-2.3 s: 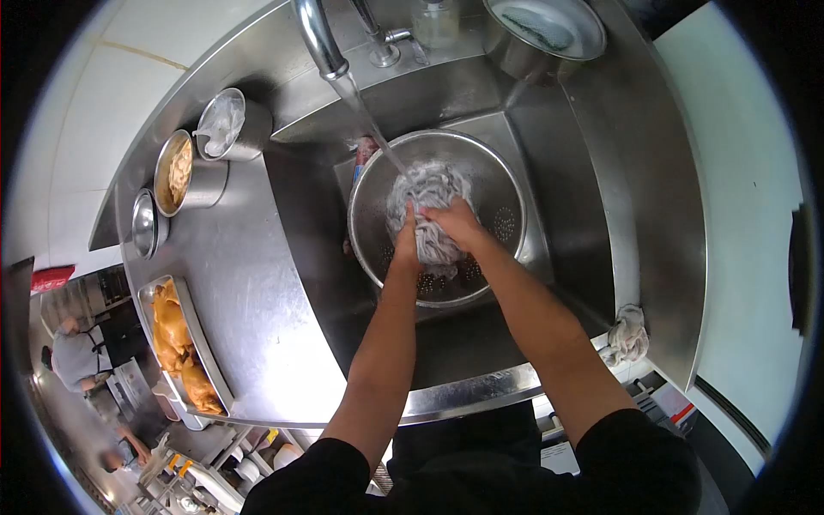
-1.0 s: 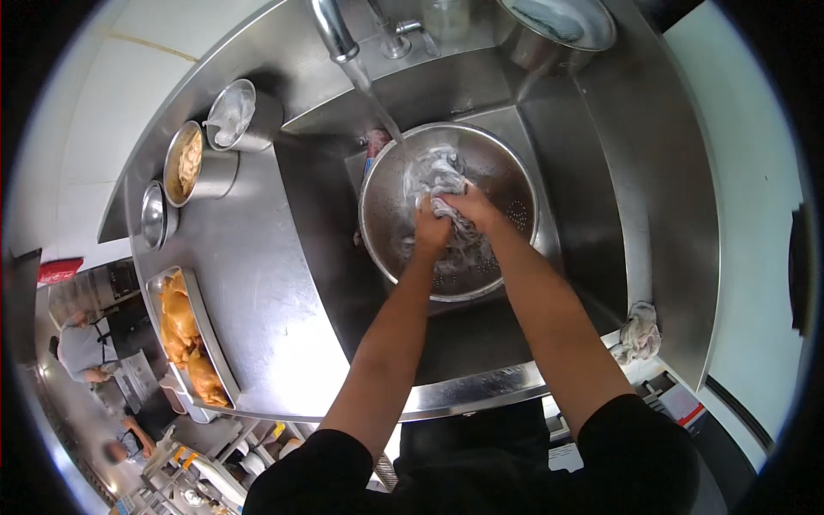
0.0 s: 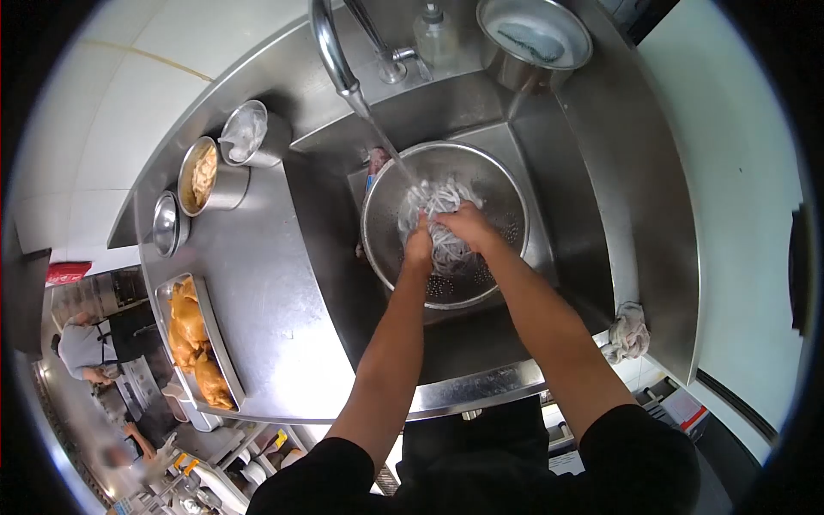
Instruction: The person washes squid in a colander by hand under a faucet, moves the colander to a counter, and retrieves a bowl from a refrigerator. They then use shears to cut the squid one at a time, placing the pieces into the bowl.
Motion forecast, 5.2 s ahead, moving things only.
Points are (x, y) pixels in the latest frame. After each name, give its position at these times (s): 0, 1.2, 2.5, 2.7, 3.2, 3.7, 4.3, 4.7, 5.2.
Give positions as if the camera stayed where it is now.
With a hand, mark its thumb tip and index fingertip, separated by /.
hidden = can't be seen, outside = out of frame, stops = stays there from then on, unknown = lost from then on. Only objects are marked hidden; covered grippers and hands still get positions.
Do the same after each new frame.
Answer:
large steel colander: (444, 225) (444, 238) (442, 225) (444, 224) (446, 225) (449, 261) (467, 249) (523, 242) (514, 251)
pile of raw squid: (439, 221) (449, 240) (445, 228) (446, 226) (445, 225) (462, 264) (489, 255) (523, 266) (513, 240)
left hand: (420, 211)/(433, 223) (419, 200)/(417, 195) (395, 255)/(361, 255) (402, 270)/(399, 270) (408, 282)/(404, 279) (376, 349)/(376, 336) (364, 295)/(360, 284) (407, 276)/(404, 260) (398, 271)/(404, 247)
right hand: (433, 218)/(437, 207) (428, 163)/(435, 164) (392, 78)/(398, 80) (404, 63)/(408, 67) (511, 209)/(513, 204) (573, 257)/(561, 242) (557, 312)/(546, 295) (604, 302)/(598, 286) (580, 336)/(570, 318)

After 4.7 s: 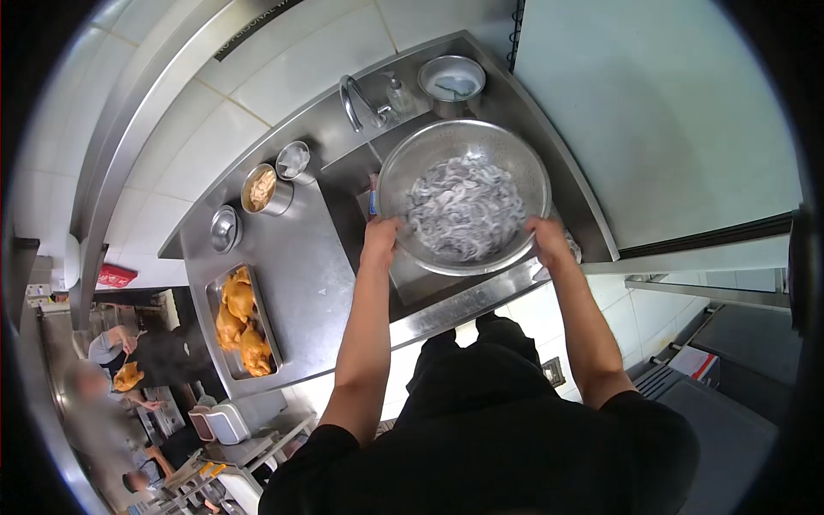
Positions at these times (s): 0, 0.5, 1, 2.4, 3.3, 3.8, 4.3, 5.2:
large steel colander: (463, 198) (458, 201) (470, 216) (464, 220) (452, 216) (461, 226) (453, 220) (440, 248)
pile of raw squid: (463, 209) (452, 192) (471, 221) (463, 207) (446, 235) (441, 227) (453, 198) (443, 246)
left hand: (398, 222)/(396, 217) (392, 218)/(394, 208) (409, 157)/(398, 149) (397, 212)/(398, 212) (373, 203)/(383, 217) (379, 218)/(392, 227) (368, 216)/(382, 227) (351, 293)/(376, 286)
right hand: (525, 223)/(524, 219) (513, 245)/(507, 240) (517, 271)/(520, 268) (516, 274)/(518, 270) (511, 259)/(512, 258) (519, 265)/(517, 263) (513, 254)/(513, 250) (523, 275)/(519, 271)

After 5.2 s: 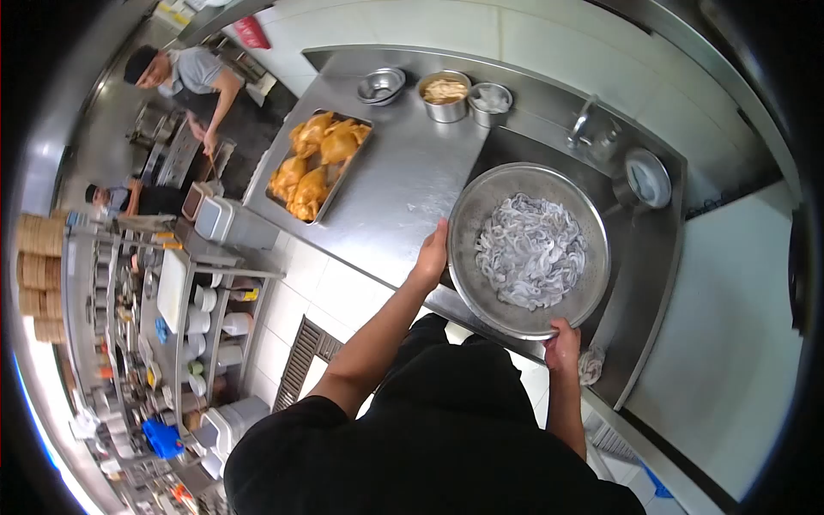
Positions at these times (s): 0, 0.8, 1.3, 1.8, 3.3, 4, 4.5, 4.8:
large steel colander: (528, 251) (455, 231) (447, 209) stops
pile of raw squid: (529, 251) (458, 235) (450, 216) stops
left hand: (440, 221)/(457, 232) (373, 271)/(372, 251) (346, 270)/(366, 274) (438, 388)/(427, 394) unknown
right hand: (554, 321)/(553, 316) (519, 320)/(518, 317) (538, 348)/(521, 333) (537, 466)/(539, 456) outside (431, 514)/(430, 501) outside outside

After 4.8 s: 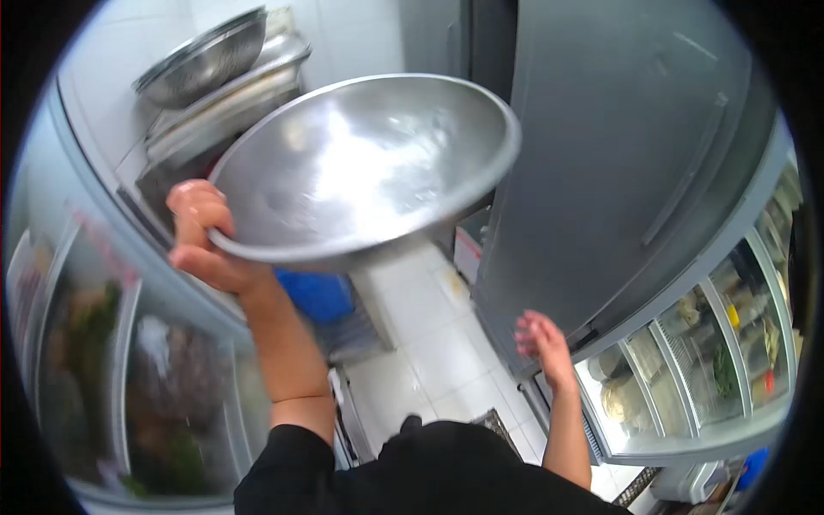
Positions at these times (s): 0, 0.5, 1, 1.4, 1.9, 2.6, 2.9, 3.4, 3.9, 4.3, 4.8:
large steel mixing bowl: (364, 170) (495, 428) outside outside outside outside outside outside outside stops
left hand: (179, 275)/(227, 229) outside/(477, 514) outside outside outside outside outside outside unknown
right hand: (534, 323)/(526, 314) (584, 335)/(551, 355) (525, 449)/(498, 445) outside outside outside outside outside outside outside outside

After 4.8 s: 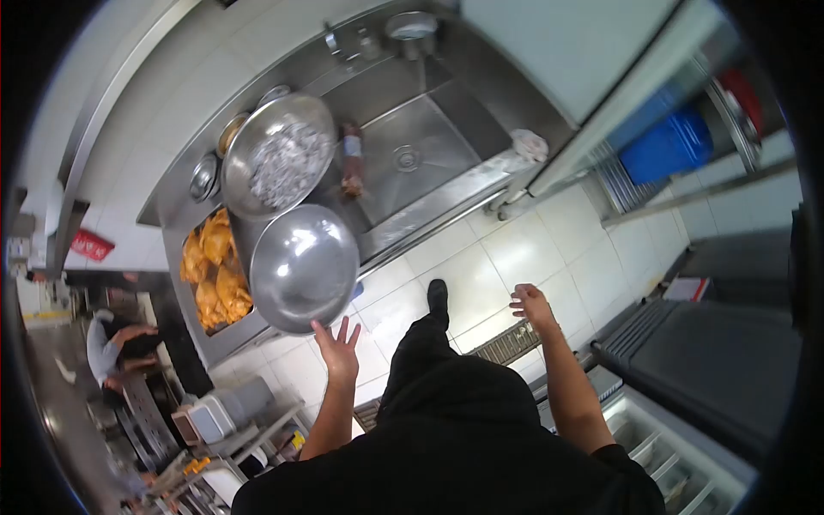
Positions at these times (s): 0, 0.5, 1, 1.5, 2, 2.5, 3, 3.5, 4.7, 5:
left hand: (315, 324)/(317, 322) (454, 341)/(446, 331) (533, 362)/(526, 355) (512, 480)/(516, 469) (498, 496)/(502, 487) outside outside outside outside outside
right hand: (517, 287)/(515, 288) (537, 428)/(530, 428) (401, 460)/(396, 456) (400, 487)/(397, 481) outside outside unknown

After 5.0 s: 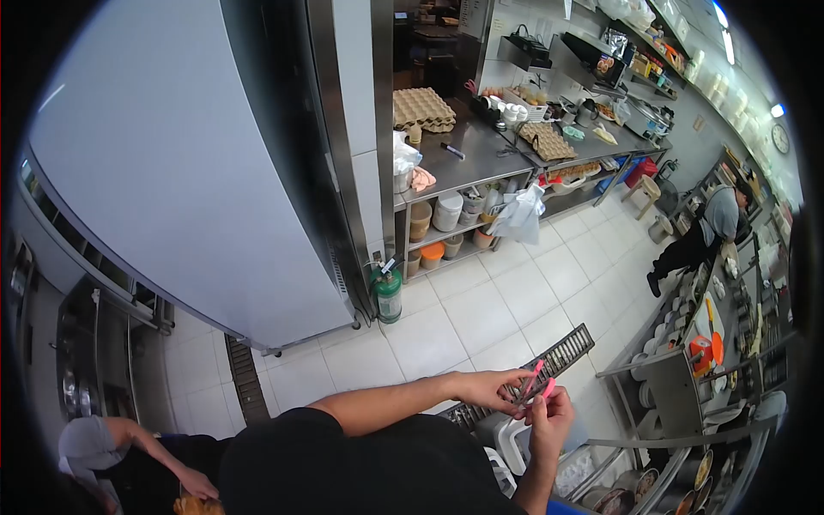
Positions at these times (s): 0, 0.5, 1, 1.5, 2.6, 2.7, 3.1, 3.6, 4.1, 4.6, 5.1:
pink-handled kitchen shears: (536, 390) (496, 295) (505, 242) (524, 188) (544, 153) (546, 156) (550, 161) (579, 180) (647, 228) (669, 306) (629, 354)
left hand: (516, 415)/(538, 375) (482, 299)/(489, 262) (502, 230)/(503, 229) (525, 190)/(522, 193) (540, 152)/(538, 153) (543, 153)/(540, 153) (553, 154)/(548, 154) (574, 174)/(578, 175) (648, 216)/(658, 218) (678, 296)/(679, 300) (646, 356)/(641, 358)
right hand: (539, 392)/(540, 396) (497, 289)/(498, 292) (524, 239)/(524, 240) (536, 191)/(533, 191) (547, 158)/(549, 163) (548, 163)/(549, 169) (549, 171)/(550, 180) (581, 188)/(580, 197) (647, 230)/(641, 236) (672, 303)/(669, 306) (632, 351)/(629, 355)

